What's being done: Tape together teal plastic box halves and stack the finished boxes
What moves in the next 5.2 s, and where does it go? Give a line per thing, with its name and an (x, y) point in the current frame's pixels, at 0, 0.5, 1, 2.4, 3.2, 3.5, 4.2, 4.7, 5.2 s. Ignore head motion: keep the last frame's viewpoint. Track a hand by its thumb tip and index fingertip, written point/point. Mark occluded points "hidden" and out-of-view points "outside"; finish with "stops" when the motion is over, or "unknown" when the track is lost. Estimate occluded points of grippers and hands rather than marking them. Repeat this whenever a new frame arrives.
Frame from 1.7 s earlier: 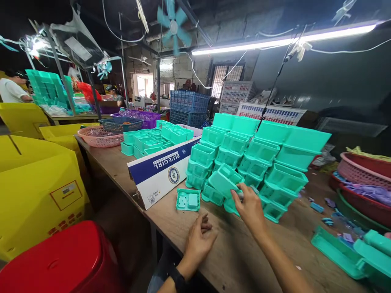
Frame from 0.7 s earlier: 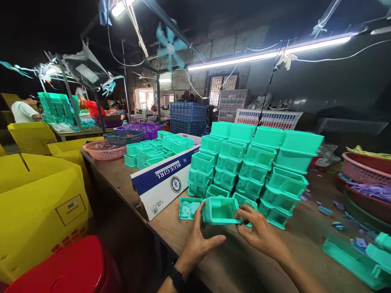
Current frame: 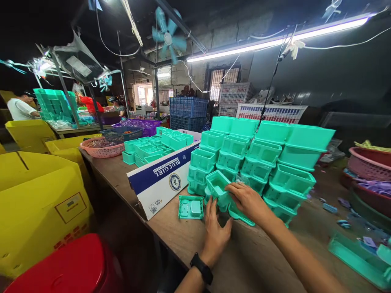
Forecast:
teal plastic box half with molded panel: (191, 208) (191, 208) (191, 208) (200, 221) (263, 283) (269, 283) outside outside outside
teal plastic box half: hidden hidden outside outside (311, 289) outside outside outside outside
left hand: (228, 218)/(217, 199) (224, 218)/(222, 198) (228, 229)/(227, 214) (195, 230)/(195, 208) (265, 246)/(273, 245) outside/(256, 227) outside/(272, 269) outside/(267, 276) outside/(268, 278)
right hand: (229, 193)/(221, 194) (226, 192)/(220, 181) (271, 260)/(262, 240) outside outside/(306, 263) outside/(319, 275) outside/(289, 282) outside/(284, 283) outside/(286, 285)

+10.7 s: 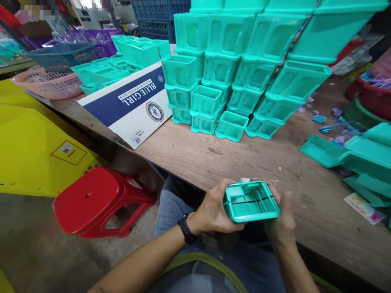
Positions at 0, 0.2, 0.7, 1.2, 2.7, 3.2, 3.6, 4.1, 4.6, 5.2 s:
teal plastic box half with molded panel: (252, 211) (271, 227) (287, 248) (285, 236) (280, 233) (273, 229) (267, 215) (259, 208) (259, 212) (266, 207)
teal plastic box half: (249, 191) (266, 199) (277, 214) (277, 204) (272, 203) (267, 203) (265, 193) (255, 186) (257, 191) (263, 187)
small white tape roll: (245, 181) (259, 177) (267, 194) (262, 184) (263, 181) (263, 186) (263, 179) (259, 179) (255, 178) (284, 172)
left hand: (247, 226)/(240, 188) (261, 242)/(253, 194) (277, 270)/(265, 207) (274, 253)/(265, 201) (265, 248)/(257, 199) (265, 247)/(256, 192) (269, 236)/(257, 194) (257, 225)/(252, 187) (262, 226)/(255, 197) (261, 223)/(251, 181)
right hand: (290, 190)/(252, 183) (328, 201)/(261, 186) (380, 225)/(287, 202) (367, 218)/(277, 190) (359, 211)/(277, 184) (327, 200)/(277, 192) (313, 189)/(273, 185) (329, 195)/(285, 172) (297, 187)/(257, 181) (316, 190)/(269, 173)

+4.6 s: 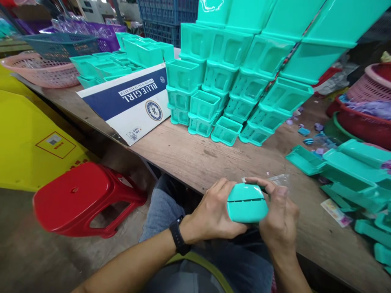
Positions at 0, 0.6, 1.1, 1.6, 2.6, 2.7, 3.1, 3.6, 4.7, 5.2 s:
teal plastic box half with molded panel: (247, 212) (254, 207) (236, 205) (244, 194) (257, 222) (254, 219) (253, 221) (257, 219) (233, 206) (227, 184)
teal plastic box half: (246, 193) (252, 189) (236, 189) (240, 176) (255, 199) (254, 197) (254, 202) (260, 196) (244, 198) (241, 179)
small white tape roll: (245, 180) (271, 176) (249, 178) (279, 183) (242, 180) (246, 179) (241, 185) hidden (254, 182) hidden
left hand: (249, 226)/(244, 198) (249, 223)/(242, 183) (244, 212)/(241, 196) (248, 209)/(228, 180) (256, 238)/(241, 196) (250, 233)/(242, 195) (259, 237)/(258, 195) (257, 235)/(257, 178) (234, 218)/(242, 193) (220, 190)/(224, 176)
right hand: (280, 189)/(247, 184) (296, 192)/(258, 176) (242, 185)/(231, 178) (311, 197)/(286, 178) (314, 207)/(268, 181) (311, 203)/(270, 183) (285, 201)/(250, 193) (294, 194)/(262, 186) (242, 200)/(236, 184) unknown

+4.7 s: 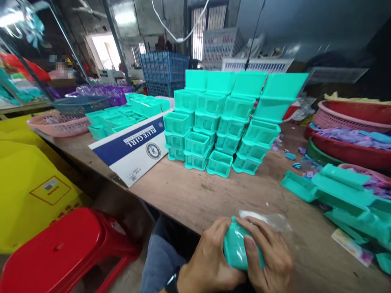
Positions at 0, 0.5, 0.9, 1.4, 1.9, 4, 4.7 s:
teal plastic box half with molded panel: (236, 248) (228, 221) (221, 209) (222, 199) (218, 153) hidden hidden
teal plastic box half: (246, 237) (241, 213) (233, 203) (229, 190) (223, 144) hidden hidden
left hand: (241, 265)/(243, 230) (222, 228)/(223, 212) (227, 225)/(217, 204) (227, 225)/(221, 199) (217, 222)/(222, 203) outside unknown

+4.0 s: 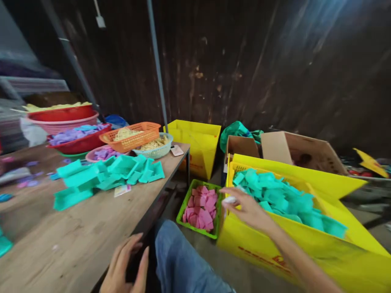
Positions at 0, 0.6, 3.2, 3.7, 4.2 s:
small white tape roll: (231, 199) hidden (103, 238) hidden hidden
left hand: (155, 243)/(152, 228) (224, 201)/(231, 194) unknown
right hand: (225, 203)/(219, 194) (256, 193)/(243, 175) (74, 261)/(78, 244) (246, 173)/(249, 170) (244, 174)/(246, 173)

